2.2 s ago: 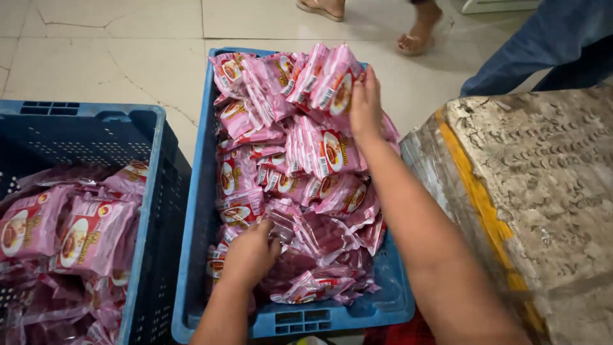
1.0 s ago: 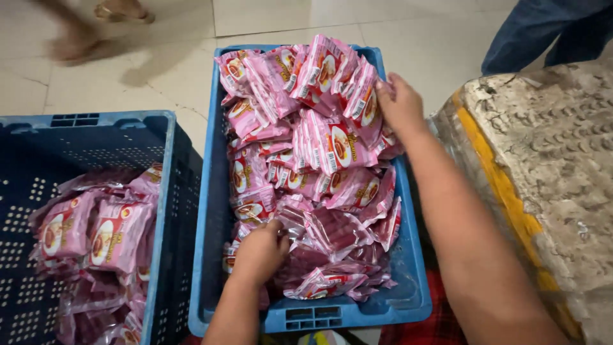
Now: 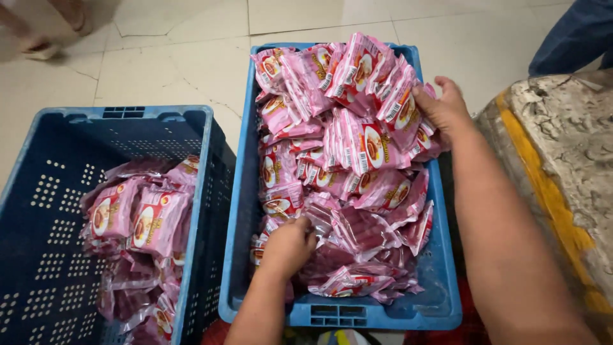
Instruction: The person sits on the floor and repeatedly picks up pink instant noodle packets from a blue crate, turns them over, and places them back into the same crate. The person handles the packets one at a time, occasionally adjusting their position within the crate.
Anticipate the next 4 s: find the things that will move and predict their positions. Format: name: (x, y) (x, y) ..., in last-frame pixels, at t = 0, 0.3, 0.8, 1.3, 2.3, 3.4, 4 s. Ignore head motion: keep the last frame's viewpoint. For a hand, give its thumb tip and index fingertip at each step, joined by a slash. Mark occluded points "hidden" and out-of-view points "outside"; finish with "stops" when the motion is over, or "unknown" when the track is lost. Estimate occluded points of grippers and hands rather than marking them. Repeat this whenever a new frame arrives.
bunch of pink printed packets: (402, 103) (397, 104) (394, 110) (383, 113) (387, 114) (398, 124) (388, 136)
left hand: (314, 236)/(307, 229) (312, 238)/(306, 233) (311, 236)/(304, 232) (310, 236)/(304, 231) (309, 235)/(304, 231) (296, 224)/(290, 217) (295, 224)/(289, 215)
right hand: (408, 89)/(434, 80) (406, 91)/(403, 93) (423, 101)/(417, 98) (427, 114)/(425, 104) (423, 113)/(423, 111) (415, 154)/(438, 132) (416, 159)/(426, 145)

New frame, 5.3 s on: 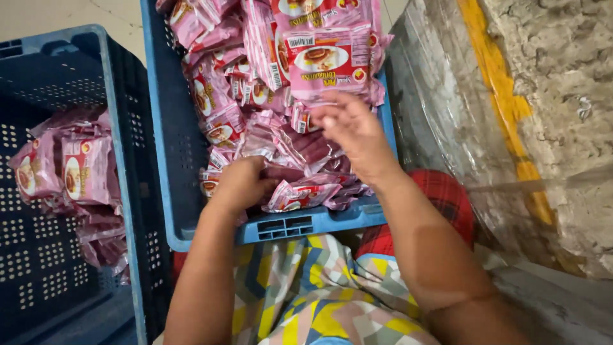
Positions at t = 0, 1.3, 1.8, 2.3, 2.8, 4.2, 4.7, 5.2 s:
stack of pink sausage packets: (305, 151) (362, 70) (358, 64) (326, 107) (308, 133) (286, 145) (280, 148) (324, 102)
pink sausage packet: hidden (273, 132) (272, 132) (207, 140) hidden hidden hidden hidden
left hand: (274, 184)/(261, 175) (300, 133)/(281, 132) (301, 135)/(277, 127) (197, 141)/(167, 124) (314, 204)/(327, 159) (254, 108)/(232, 105) (263, 126)/(235, 116) (275, 120)/(260, 108)
right hand: (325, 119)/(329, 89) (423, 50)/(368, 38) (417, 45)/(375, 36) (379, 53)/(325, 77) (332, 103)/(296, 124) (304, 112)/(297, 107) (316, 102)/(294, 112) (359, 85)/(329, 81)

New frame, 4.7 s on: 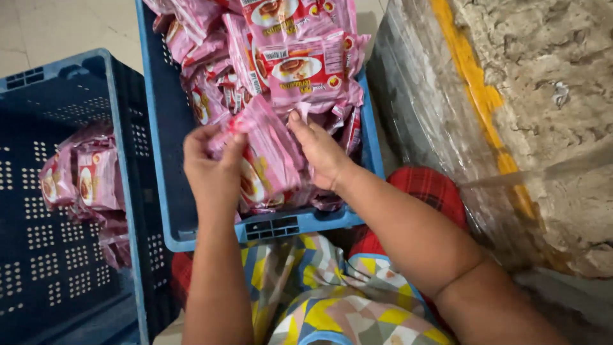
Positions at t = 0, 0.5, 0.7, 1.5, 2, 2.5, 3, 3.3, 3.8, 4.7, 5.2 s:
stack of pink sausage packets: (268, 155) (297, 112) (315, 89) (297, 111) (333, 88) (322, 96) (301, 116) (307, 105) (335, 84) (283, 145) (266, 174)
pink sausage packet: hidden (284, 194) (291, 193) (289, 112) hidden hidden hidden hidden hidden hidden hidden
pink sausage packet: hidden hidden hidden hidden (304, 183) (232, 167) (295, 115) hidden hidden hidden hidden
left hand: (241, 136)/(215, 128) (248, 130)/(236, 119) (277, 211)/(264, 202) (255, 98)/(246, 104) (297, 194)/(287, 167) (207, 165)/(212, 159) (258, 102)/(255, 110) (241, 100)/(240, 99) (248, 153)/(233, 149) (259, 150)/(264, 155) (262, 183)/(265, 173)
right hand: (288, 110)/(273, 121) (317, 92)/(295, 90) (346, 70)/(325, 67) (355, 79)/(290, 71) (371, 70)/(343, 50) (382, 69)/(325, 49) (347, 82)/(290, 81) (361, 62)/(312, 62) (390, 68)/(339, 43) (317, 101)/(279, 116) (283, 147)/(265, 156)

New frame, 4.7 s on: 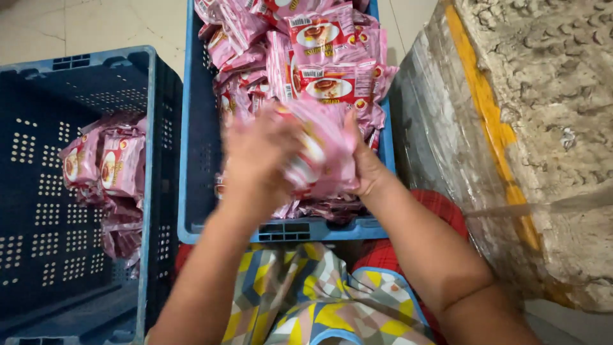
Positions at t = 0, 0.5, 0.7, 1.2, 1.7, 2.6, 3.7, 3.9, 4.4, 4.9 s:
stack of pink sausage packets: (314, 149) (287, 176) (289, 177) (228, 108) (230, 102) (219, 110) stops
stack of pink sausage packets: hidden hidden hidden hidden hidden (246, 168) (279, 168) (277, 175) (288, 178) (294, 184)
pink sausage packet: hidden hidden hidden hidden hidden hidden (274, 182) (255, 192) (232, 176) hidden
left hand: (292, 150)/(297, 155) (281, 185)/(283, 177) (286, 185)/(290, 189) (233, 108)/(203, 86) (221, 103)/(213, 80) (217, 189)/(190, 172) (251, 167)/(256, 161) (244, 169)/(247, 160) (224, 167)/(235, 157) (300, 169)/(316, 159)
right hand: (348, 115)/(307, 124) (308, 153)/(288, 160) (304, 164)/(291, 163) (232, 111)/(256, 92) (243, 124)/(265, 96) (249, 170)/(258, 153) (293, 164)/(289, 137) (332, 132)/(277, 138) (293, 156)/(275, 156) (320, 124)/(272, 140)

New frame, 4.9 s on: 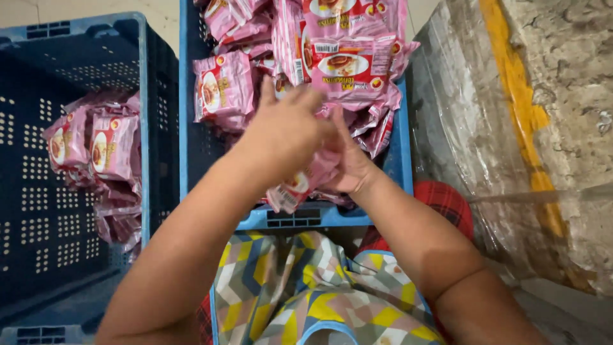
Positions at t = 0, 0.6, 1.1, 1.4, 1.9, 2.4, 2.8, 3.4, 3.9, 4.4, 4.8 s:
stack of pink sausage packets: (306, 172) (319, 114) (300, 145) (306, 140) (342, 99) (326, 107) (308, 134) (341, 95) (340, 99) (324, 116) (301, 150)
pink sausage packet: hidden (248, 158) (209, 120) (300, 138) hidden hidden hidden hidden hidden hidden hidden
pink sausage packet: hidden hidden hidden hidden (277, 170) (248, 150) (239, 82) hidden hidden hidden hidden
pink sausage packet: hidden hidden hidden hidden hidden hidden hidden (251, 161) (251, 165) (219, 153) hidden
left hand: (313, 156)/(330, 145) (260, 187)/(242, 160) (202, 150)/(205, 127) (281, 182)/(313, 157) (275, 175)/(262, 170) (242, 158)/(235, 148) (261, 140)/(243, 118) (246, 160)/(232, 151) (259, 167)/(244, 158) (210, 166)/(205, 142) (330, 172)/(329, 167)
right hand: (337, 107)/(282, 124) (343, 102)/(317, 99) (330, 107)/(293, 117) (334, 113)/(299, 117) (384, 82)/(350, 65) (373, 82)/(333, 71) (365, 92)/(304, 91) (397, 74)/(356, 54) (392, 78)/(352, 56) (372, 83)/(303, 77) (335, 121)/(312, 122)

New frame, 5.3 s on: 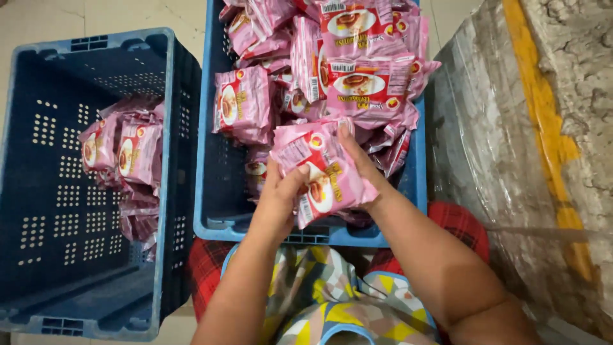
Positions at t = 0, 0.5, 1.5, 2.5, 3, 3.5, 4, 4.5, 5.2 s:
stack of pink sausage packets: (324, 171) (238, 103) (226, 50) stops
bunch of clear-backed pink packets: hidden hidden (310, 139) (301, 159) (311, 152) (340, 126) (372, 107) (404, 99) (380, 114)
pink sausage packet: hidden hidden hidden hidden hidden hidden hidden (321, 186) (259, 157)
left hand: (313, 167)/(293, 147) (238, 91)/(236, 87) (216, 122)/(206, 114) (287, 167)/(277, 141) (269, 134)/(259, 135) (303, 96)/(294, 88) (322, 108)/(314, 102) (329, 173)/(314, 173) (239, 152)/(233, 154)
right hand: (333, 130)/(299, 138) (229, 86)/(276, 47) (302, 166)/(301, 153) (313, 161)/(311, 135) (338, 140)/(335, 121) (389, 98)/(346, 89) (392, 105)/(376, 89) (427, 90)/(410, 77) (435, 77)/(385, 76)

